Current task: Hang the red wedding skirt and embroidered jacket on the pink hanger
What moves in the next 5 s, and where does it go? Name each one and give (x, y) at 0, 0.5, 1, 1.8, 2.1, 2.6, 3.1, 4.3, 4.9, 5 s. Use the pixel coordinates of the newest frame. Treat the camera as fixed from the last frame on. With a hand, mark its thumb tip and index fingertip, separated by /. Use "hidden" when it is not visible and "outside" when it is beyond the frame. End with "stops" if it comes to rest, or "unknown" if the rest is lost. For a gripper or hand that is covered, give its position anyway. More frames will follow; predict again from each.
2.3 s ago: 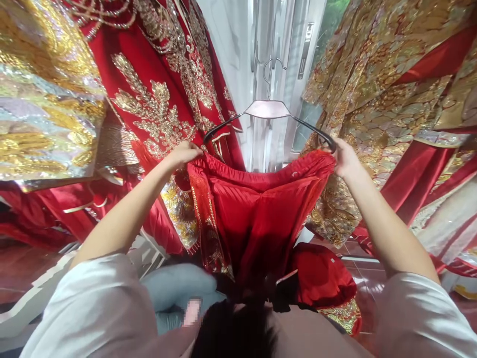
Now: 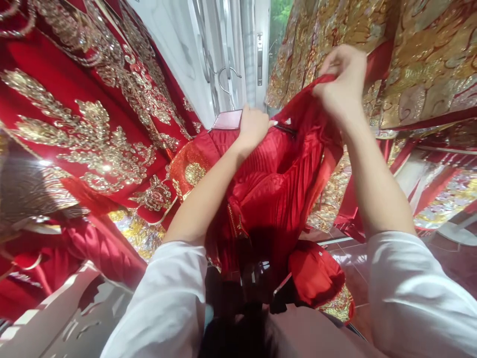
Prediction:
red pleated wedding skirt: (262, 194) (245, 198) (238, 196) (242, 199) (241, 198) (243, 195) stops
left hand: (274, 121)/(265, 125) (214, 137)/(211, 121) (190, 128)/(188, 145) (194, 145)/(195, 145) (206, 214)/(213, 216) (245, 223)/(248, 224) (246, 241)/(247, 240) unknown
right hand: (313, 98)/(315, 88) (268, 155)/(270, 144) (278, 128)/(283, 141) (282, 145)/(280, 145) (256, 212)/(253, 212) (245, 221)/(245, 224) (246, 239)/(248, 249) (252, 243)/(250, 244) (252, 233)/(258, 230) (252, 219)/(259, 216)

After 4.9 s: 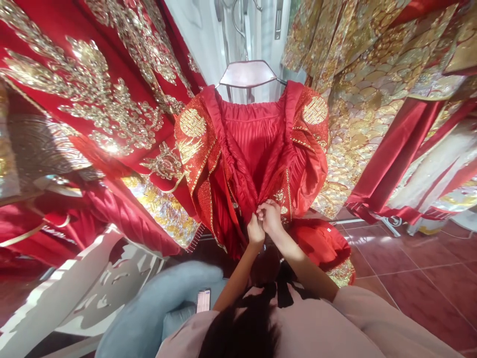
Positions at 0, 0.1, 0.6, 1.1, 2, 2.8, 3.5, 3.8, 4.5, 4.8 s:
red pleated wedding skirt: (251, 164) (252, 165) (255, 172) (254, 174) (252, 172) (255, 171) (257, 177) stops
left hand: (259, 217)/(261, 214) (259, 215)/(261, 215) (257, 214)/(260, 217) (241, 207)/(240, 203) (268, 170)/(269, 176) (263, 181)/(262, 187) (201, 115)/(187, 119) (215, 139)/(212, 139) (257, 122)/(251, 126) (253, 130)/(253, 134)
right hand: (263, 205)/(269, 203) (264, 192)/(271, 189) (253, 171)/(256, 170) (256, 192)/(257, 197) (271, 187)/(264, 186) (264, 168)/(260, 164) (324, 114)/(319, 105) (286, 106)/(280, 94) (254, 119)/(255, 126) (256, 129)/(245, 126)

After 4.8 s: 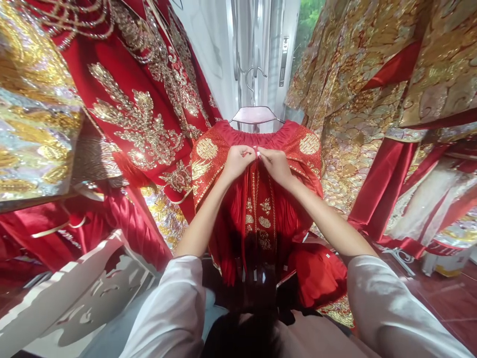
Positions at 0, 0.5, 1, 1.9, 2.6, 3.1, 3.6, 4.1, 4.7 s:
red pleated wedding skirt: (256, 197) (256, 195) (255, 196) (254, 198) (257, 199) (259, 197) (258, 196) (257, 185) (242, 174)
left hand: (256, 155)/(256, 159) (252, 159)/(253, 160) (247, 148)/(246, 149) (229, 127)/(229, 125) (223, 126)/(216, 138) (224, 114)/(226, 132) (224, 116)/(216, 132) (217, 152)/(207, 138) (299, 263)/(300, 270)
right hand: (258, 155)/(249, 152) (260, 156)/(257, 160) (268, 144)/(270, 146) (298, 136)/(299, 125) (296, 122)/(296, 132) (292, 120)/(294, 129) (293, 121)/(294, 130) (317, 161)/(320, 148) (334, 262)/(330, 257)

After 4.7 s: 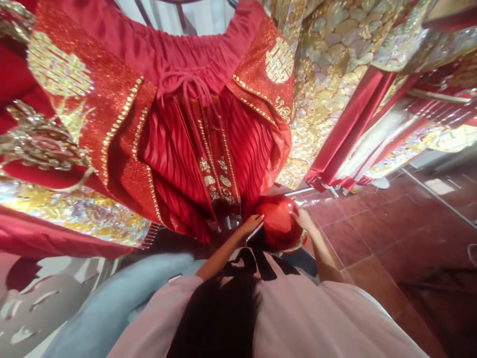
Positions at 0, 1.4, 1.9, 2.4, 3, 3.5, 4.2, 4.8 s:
red pleated wedding skirt: (190, 129) (190, 129) (190, 129) (218, 152) (223, 151) (221, 158) (240, 154) (228, 159)
red and gold embroidered jacket: (279, 224) (145, 258) (162, 290) (128, 240) (101, 201) (20, 154) (130, 179) (146, 172)
left hand: (266, 215)/(266, 220) (71, 157)/(51, 124) (169, 220)/(131, 191) unknown
right hand: (294, 208)/(291, 204) (255, 133)/(243, 133) (102, 203)/(67, 212) (75, 47)/(73, 31) (46, 8)/outside outside outside outside/(225, 18)

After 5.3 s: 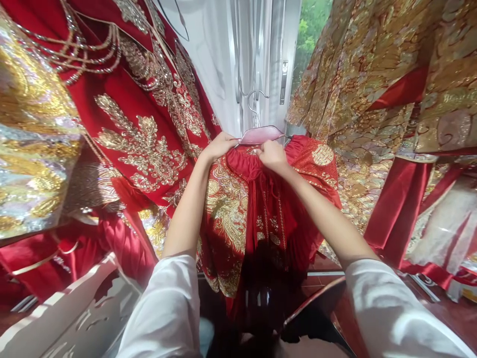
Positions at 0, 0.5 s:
left hand: (239, 143)/(237, 151) (256, 146)/(278, 134)

